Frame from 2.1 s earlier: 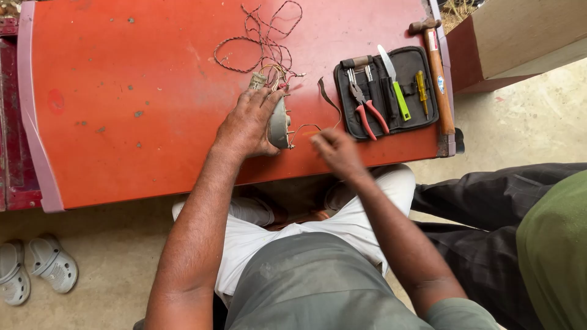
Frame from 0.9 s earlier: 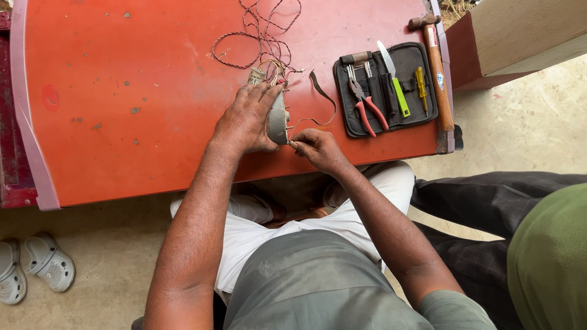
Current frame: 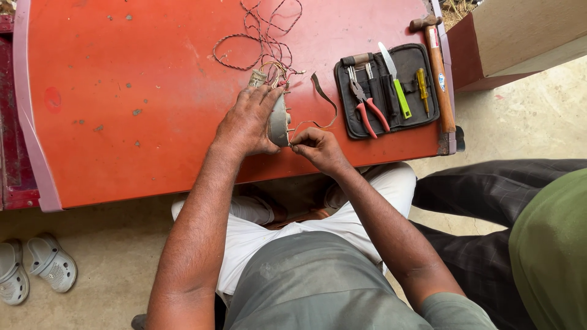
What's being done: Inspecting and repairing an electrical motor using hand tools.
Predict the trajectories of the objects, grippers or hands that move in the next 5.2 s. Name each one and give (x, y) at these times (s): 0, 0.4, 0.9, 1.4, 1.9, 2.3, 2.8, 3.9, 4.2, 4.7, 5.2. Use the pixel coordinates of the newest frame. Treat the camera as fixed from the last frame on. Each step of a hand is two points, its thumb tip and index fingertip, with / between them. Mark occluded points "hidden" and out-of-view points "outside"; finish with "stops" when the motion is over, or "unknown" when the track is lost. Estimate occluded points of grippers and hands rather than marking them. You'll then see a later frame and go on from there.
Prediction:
left hand: (272, 151)/(280, 87) (272, 151)/(278, 87) (271, 150)/(279, 86) (272, 151)/(278, 86) (273, 149)/(279, 86) (273, 150)/(279, 86) (273, 157)/(273, 93) (275, 155)/(266, 93) stops
right hand: (294, 147)/(294, 143) (294, 144)/(293, 146) (294, 143)/(294, 145) (295, 141)/(293, 146) (295, 142)/(295, 148) (295, 143)/(294, 144) (297, 146)/(294, 144) (297, 142)/(295, 144) (297, 142)/(296, 143) (296, 143)/(295, 144) (318, 107)/(318, 107)

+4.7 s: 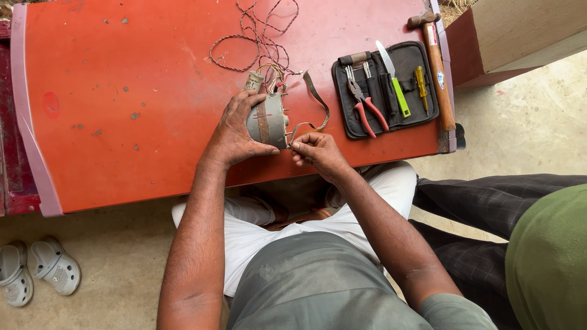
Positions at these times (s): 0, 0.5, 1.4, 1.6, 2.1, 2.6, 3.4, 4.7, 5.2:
bent metal strap bracket: (327, 114) (327, 114) (327, 114) (327, 114) (326, 104) (350, 79) (281, 54) (198, 101) (198, 101)
right hand: (295, 144)/(294, 145) (316, 108)/(316, 108) (321, 54)/(323, 47) (319, 67)/(315, 60) (307, 130)/(295, 126) (331, 107)/(317, 105) (282, 96)/(264, 89) (301, 140)/(298, 139) (295, 152)/(291, 140)

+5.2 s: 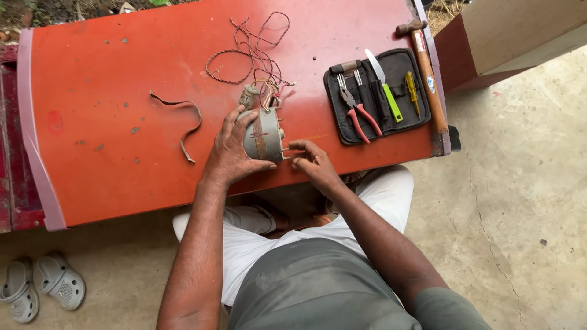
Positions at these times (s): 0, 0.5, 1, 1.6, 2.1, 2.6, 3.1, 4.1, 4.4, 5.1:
grey electric motor: (262, 137) (261, 146) (275, 140) (279, 144) (284, 149) (280, 147) (276, 149) (282, 143) stops
twisted red-black wire: (252, 52) (252, 52) (252, 52) (252, 52) (270, 64) (238, 77) (245, 69) stops
left hand: (272, 170)/(255, 113) (270, 177)/(235, 118) (280, 174)/(254, 116) (286, 175)/(268, 115) (303, 102)/(296, 99) (258, 127)/(261, 116) (320, 329)/(351, 306) (249, 149)/(253, 146) (248, 144)/(250, 152) (256, 99)/(252, 86)
right hand: (294, 161)/(289, 149) (269, 165)/(280, 125) (282, 165)/(295, 123) (294, 127)/(293, 112) (296, 128)/(297, 118) (294, 123)/(292, 115) (293, 126)/(291, 117) (297, 121)/(295, 113) stops

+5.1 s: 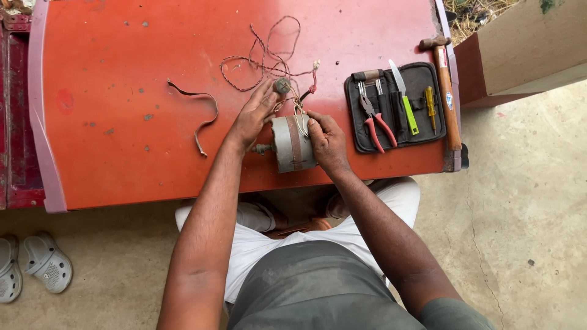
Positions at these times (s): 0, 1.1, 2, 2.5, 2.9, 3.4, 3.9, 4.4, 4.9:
white cylindrical capacitor: (282, 87) (298, 97) hidden hidden hidden hidden (297, 103) (318, 82) (301, 98)
left hand: (272, 95)/(269, 81) (296, 108)/(298, 105) (305, 105)/(304, 104) (306, 107)/(303, 109) (308, 105)/(304, 105) (305, 110)/(305, 109) (298, 115)/(299, 94) (297, 113)/(299, 72) (309, 119)/(311, 97)
right hand: (311, 121)/(308, 112) (319, 102)/(312, 108) (319, 108)/(321, 106) (312, 107)/(313, 119) (321, 107)/(321, 105) (309, 107)/(311, 119) (327, 105)/(323, 111) (318, 124)/(317, 119) (319, 121)/(315, 115)

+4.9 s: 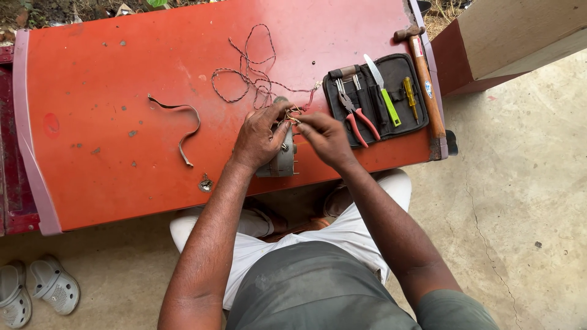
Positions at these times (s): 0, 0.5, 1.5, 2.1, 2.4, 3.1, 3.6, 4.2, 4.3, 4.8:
white cylindrical capacitor: (281, 104) (278, 111) (299, 88) (316, 97) (306, 92) hidden hidden hidden hidden (291, 118)
twisted red-black wire: (248, 72) (248, 72) (248, 72) (248, 72) (248, 72) (248, 72) (245, 74) (268, 62) (287, 62) (332, 93)
left hand: (290, 123)/(290, 102) (289, 132)/(293, 125) (290, 134)/(287, 121) (294, 135)/(285, 87) (296, 138)/(284, 86) (295, 138)/(295, 98) (291, 140)/(293, 136) (291, 133)/(281, 130) (292, 133)/(281, 130) (297, 135)/(282, 133)
right hand: (302, 125)/(298, 119) (296, 90)/(296, 71) (303, 93)/(297, 70) (318, 96)/(317, 86) (308, 92)/(312, 81) (273, 84)/(279, 97) (262, 110)/(261, 86) (311, 80)/(310, 73) (326, 77)/(332, 70) (377, 126)/(394, 122)

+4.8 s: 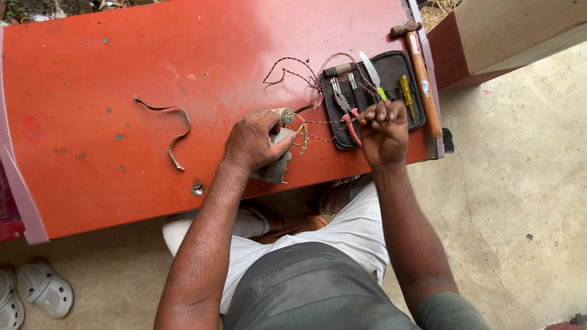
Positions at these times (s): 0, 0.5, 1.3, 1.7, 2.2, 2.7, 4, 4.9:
white cylindrical capacitor: (283, 116) (280, 117) (273, 117) (269, 115) (267, 114) (268, 116) (286, 98) (335, 109)
twisted red-black wire: (326, 92) (323, 101) (307, 87) (343, 101) (367, 115) stops
left hand: (290, 134)/(275, 132) (280, 126)/(273, 129) (298, 149)/(281, 124) (295, 139)/(274, 123) (295, 136)/(272, 124) (278, 117)/(272, 128) (267, 123)/(266, 98) (292, 147)/(286, 129)
right hand: (372, 123)/(390, 119) (362, 161)/(362, 148) (309, 82)/(308, 78) (358, 94)/(360, 89) (390, 110)/(399, 102) (311, 130)/(312, 123) (284, 112)/(290, 95) (333, 115)/(330, 97)

